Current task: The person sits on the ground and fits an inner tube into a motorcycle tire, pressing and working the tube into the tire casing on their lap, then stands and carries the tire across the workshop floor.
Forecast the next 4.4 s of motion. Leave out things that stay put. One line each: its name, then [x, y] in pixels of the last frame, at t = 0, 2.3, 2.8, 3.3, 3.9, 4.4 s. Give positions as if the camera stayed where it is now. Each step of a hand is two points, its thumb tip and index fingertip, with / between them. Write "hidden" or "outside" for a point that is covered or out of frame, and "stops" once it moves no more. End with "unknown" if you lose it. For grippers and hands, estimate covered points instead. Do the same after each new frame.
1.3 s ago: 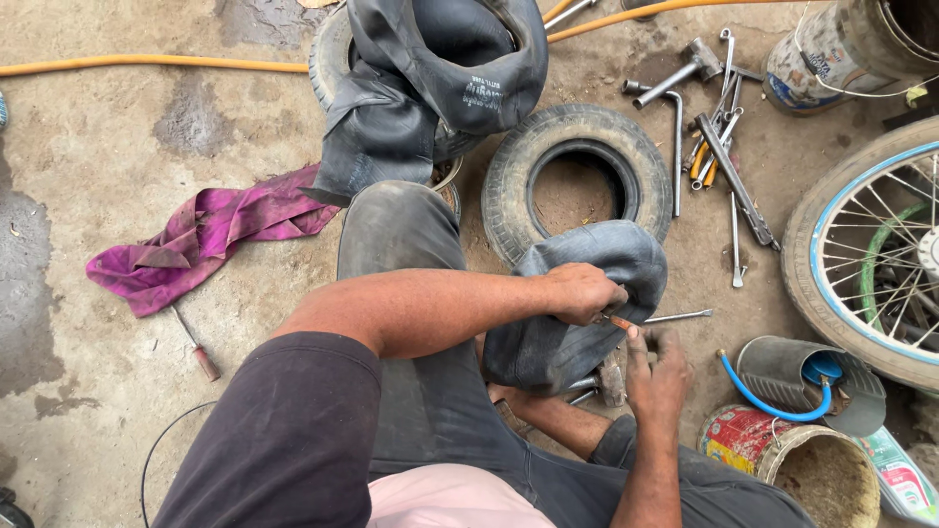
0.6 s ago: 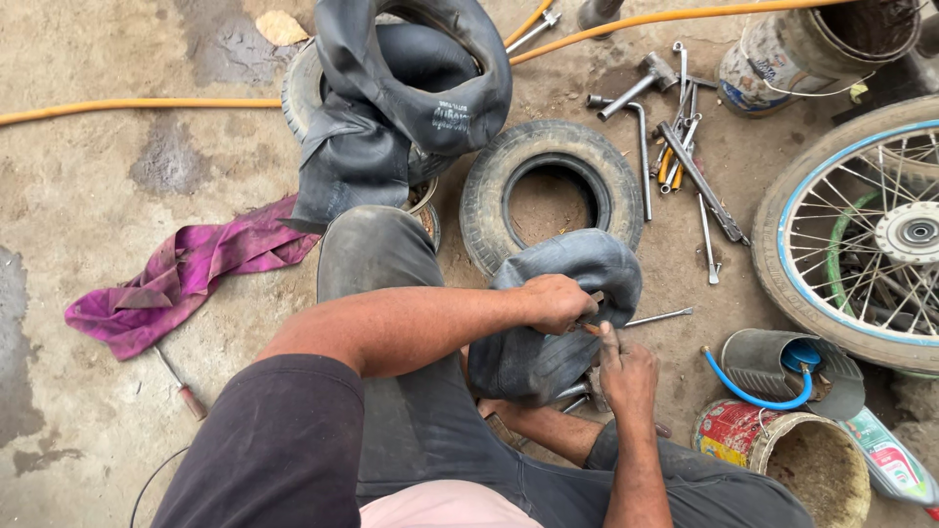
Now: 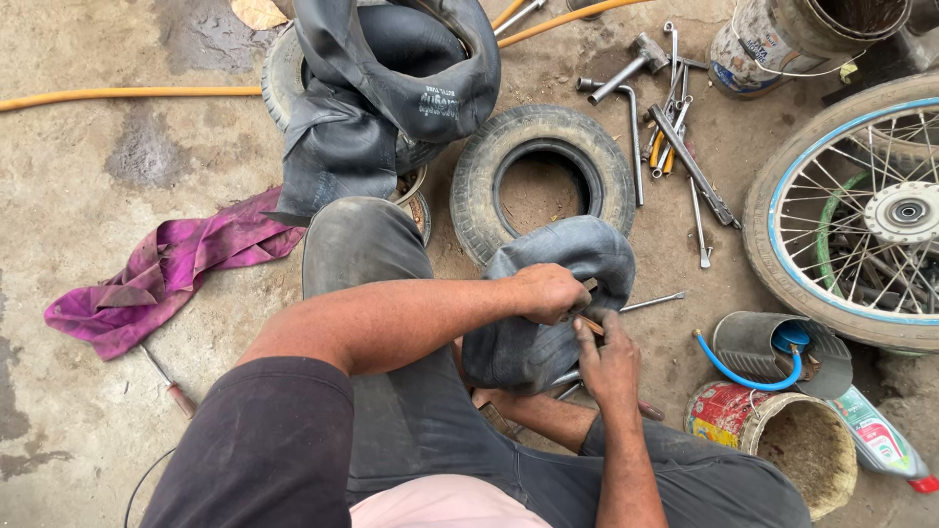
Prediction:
gray rubber inner tube: [549, 304] [606, 239] [605, 238] [647, 293] [612, 273] [638, 260]
yellow air hose: [223, 91] hidden hidden [593, 285] [562, 299] [509, 261]
small orange-handled valve tool: [591, 324] hidden [614, 349] stops
right hand: [581, 320]/[594, 323] [534, 259]/[561, 255] [528, 250]/[572, 236] [583, 359]/[618, 335] [753, 433]/[734, 401] [687, 334]/[653, 329]

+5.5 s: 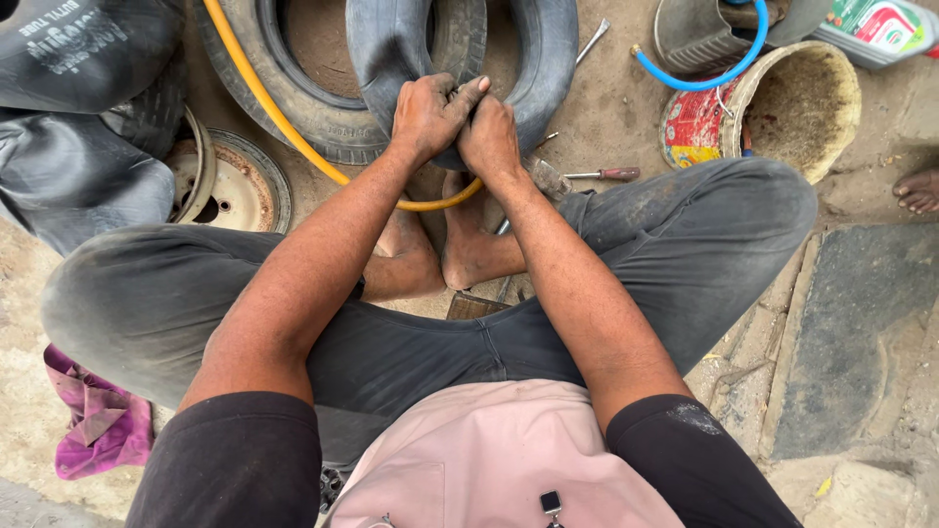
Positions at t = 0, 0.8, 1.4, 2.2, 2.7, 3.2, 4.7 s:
gray rubber inner tube: [461, 59] [429, 32] [427, 34] [427, 43] [428, 43] [426, 46] [420, 110]
yellow air hose: [315, 158] [298, 146] [294, 144] [289, 140] [288, 139] [284, 139] outside
left hand: [488, 83]/[452, 117] [430, 31]/[429, 81] [420, 25]/[420, 81] [412, 21]/[416, 78] [415, 16]/[408, 80] [411, 14]/[406, 78] outside/[422, 4]
right hand: [459, 102]/[461, 106] [422, 64]/[438, 61] [421, 57]/[433, 50] [419, 58]/[429, 41] [418, 56]/[431, 43] [410, 50]/[422, 37] [511, 155]/[582, 44]

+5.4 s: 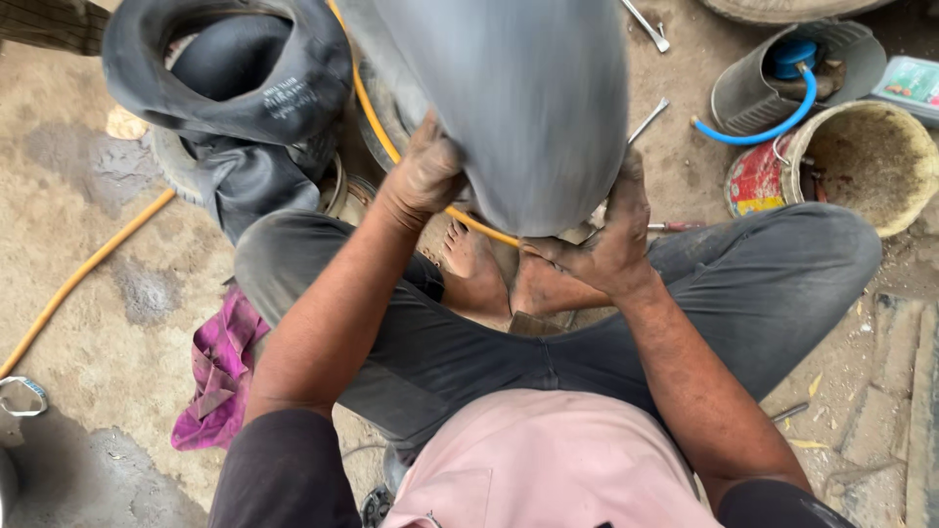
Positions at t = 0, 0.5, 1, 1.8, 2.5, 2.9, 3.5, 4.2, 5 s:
gray rubber inner tube: [506, 103] [523, 143] [554, 44] [440, 64] outside [323, 94] outside hidden hidden
left hand: [386, 69]/[456, 44] [436, 116]/[475, 64] [522, 61]/[518, 22] [463, 181]/[472, 203] outside outside/[362, 50] outside unknown
right hand: [518, 254]/[601, 150] [548, 271]/[633, 179] [611, 110]/[627, 61] outside [721, 326]/[729, 327] outside outside outside unknown

